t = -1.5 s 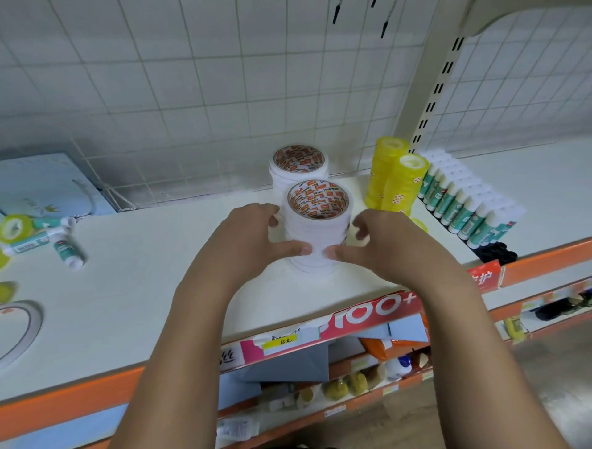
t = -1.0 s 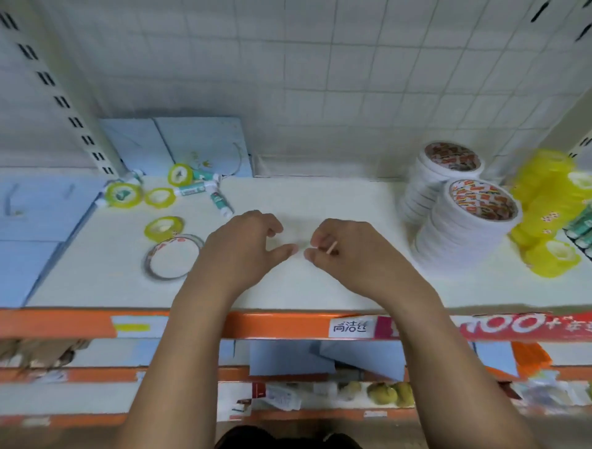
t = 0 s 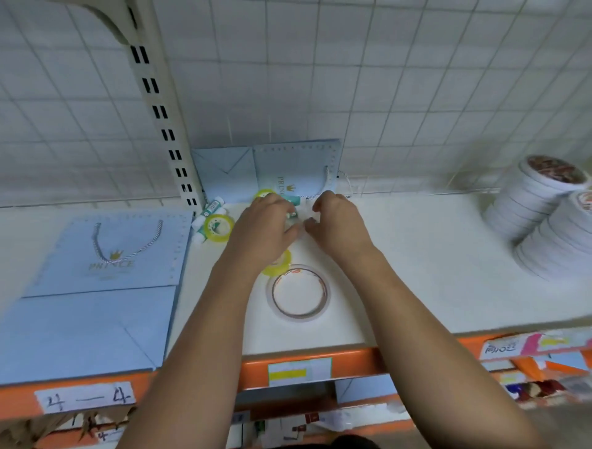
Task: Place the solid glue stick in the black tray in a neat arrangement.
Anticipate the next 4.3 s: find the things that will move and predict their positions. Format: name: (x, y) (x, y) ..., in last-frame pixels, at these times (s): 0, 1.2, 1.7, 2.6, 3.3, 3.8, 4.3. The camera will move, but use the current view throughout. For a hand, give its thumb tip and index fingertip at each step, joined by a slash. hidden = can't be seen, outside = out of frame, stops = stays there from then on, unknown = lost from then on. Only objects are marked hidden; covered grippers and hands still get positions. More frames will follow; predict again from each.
green glue stick with white cap: hidden (485, 275) outside outside outside outside outside
green glue stick with white cap: (292, 216) (428, 263) outside outside hidden hidden hidden
left hand: (299, 225)/(292, 210) (443, 266)/(452, 247) outside outside outside outside outside
right hand: (310, 221)/(319, 208) (495, 288)/(472, 259) outside outside outside outside outside

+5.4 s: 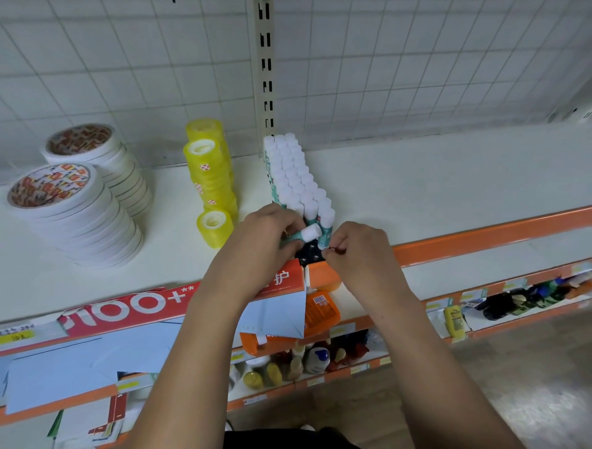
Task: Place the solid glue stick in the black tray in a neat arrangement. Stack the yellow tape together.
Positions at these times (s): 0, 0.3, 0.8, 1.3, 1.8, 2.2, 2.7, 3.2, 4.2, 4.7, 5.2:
green glue stick with white cap: (303, 236) (313, 231) (311, 226) (313, 228) (306, 229) stops
left hand: (301, 241)/(304, 230) (313, 237)/(312, 227) (310, 233)/(305, 222) (316, 235)/(308, 227) (289, 234)/(284, 233) (289, 233)/(282, 231) (274, 231)/(271, 217) (274, 224)/(283, 216) (279, 238)/(277, 217) (43, 311)/(54, 288) outside
right hand: (326, 245)/(332, 247) (327, 244)/(333, 237) (322, 244)/(331, 245) (323, 245)/(334, 247) (315, 241)/(325, 241) (314, 241)/(322, 238) (336, 215)/(324, 202) (326, 210)/(315, 213) (341, 236)/(331, 233) (84, 303)/(75, 296) outside

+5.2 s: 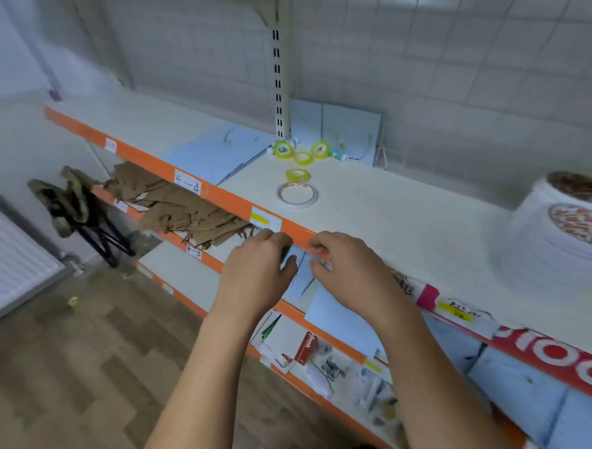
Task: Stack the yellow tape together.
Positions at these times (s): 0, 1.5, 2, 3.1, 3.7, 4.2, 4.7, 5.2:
small yellow tape roll: (298, 175) (320, 166) (434, 259) outside outside outside stops
small yellow tape roll: (303, 157) (309, 162) (401, 231) outside outside outside stops
left hand: (292, 252)/(290, 238) (309, 167)/(311, 158) (398, 239)/(420, 226) outside outside outside outside (557, 302)/(539, 297)
right hand: (314, 256)/(308, 239) (310, 167)/(325, 154) (416, 253)/(445, 241) outside outside outside outside outside

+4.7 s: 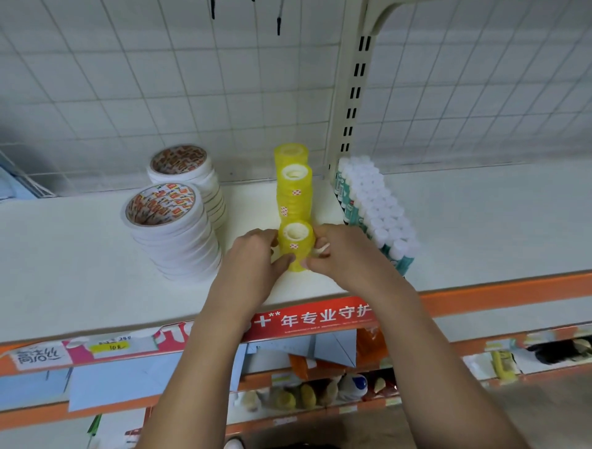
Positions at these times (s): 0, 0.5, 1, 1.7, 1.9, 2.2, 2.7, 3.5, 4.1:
small yellow tape roll: outside outside outside outside outside outside outside (1, 297) (258, 359)
small yellow tape roll: outside outside outside outside outside outside outside outside (217, 325)
left hand: (293, 253)/(281, 239) (154, 295)/(152, 293) outside outside outside outside outside outside (223, 340)/(235, 297)
right hand: (299, 262)/(308, 249) (188, 280)/(192, 281) outside outside outside outside outside outside/(12, 277) (251, 366)/(263, 332)

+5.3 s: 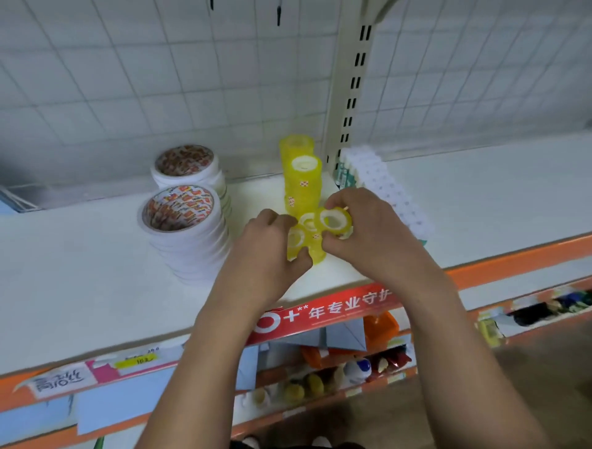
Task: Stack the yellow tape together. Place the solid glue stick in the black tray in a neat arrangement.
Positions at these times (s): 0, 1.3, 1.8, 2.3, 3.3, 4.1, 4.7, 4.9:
small yellow tape roll: (334, 221) (313, 217) stops
small yellow tape roll: (297, 241) (313, 227) stops
left hand: (309, 249)/(298, 223) (316, 228)/(295, 228) (317, 234)/(300, 229) (263, 272)/(254, 273) outside outside outside outside
right hand: (323, 234)/(325, 206) (317, 243)/(332, 235) (319, 241)/(325, 233) (284, 278)/(283, 280) outside outside outside outside

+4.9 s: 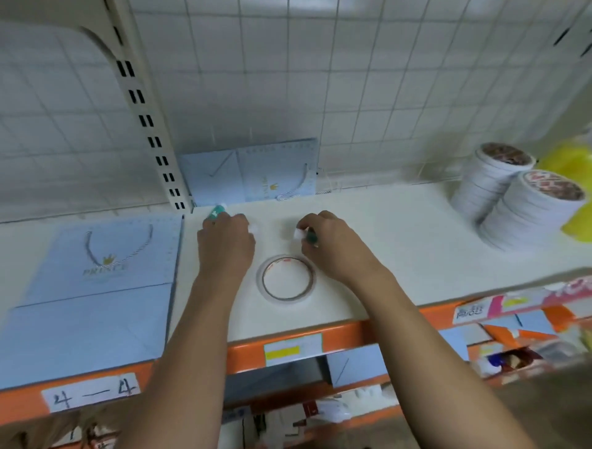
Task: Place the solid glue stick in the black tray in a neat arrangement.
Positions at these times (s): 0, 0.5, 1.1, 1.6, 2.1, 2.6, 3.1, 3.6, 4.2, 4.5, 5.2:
green glue stick with white cap: (306, 236) (535, 276) outside outside outside outside hidden hidden hidden outside outside
green glue stick with white cap: (251, 229) (505, 263) outside outside outside outside outside outside outside stops
left hand: (242, 229)/(241, 227) (510, 265)/(512, 250) outside outside outside outside outside outside outside outside outside
right hand: (307, 239)/(300, 226) (543, 282)/(534, 268) outside outside outside outside outside outside outside outside outside

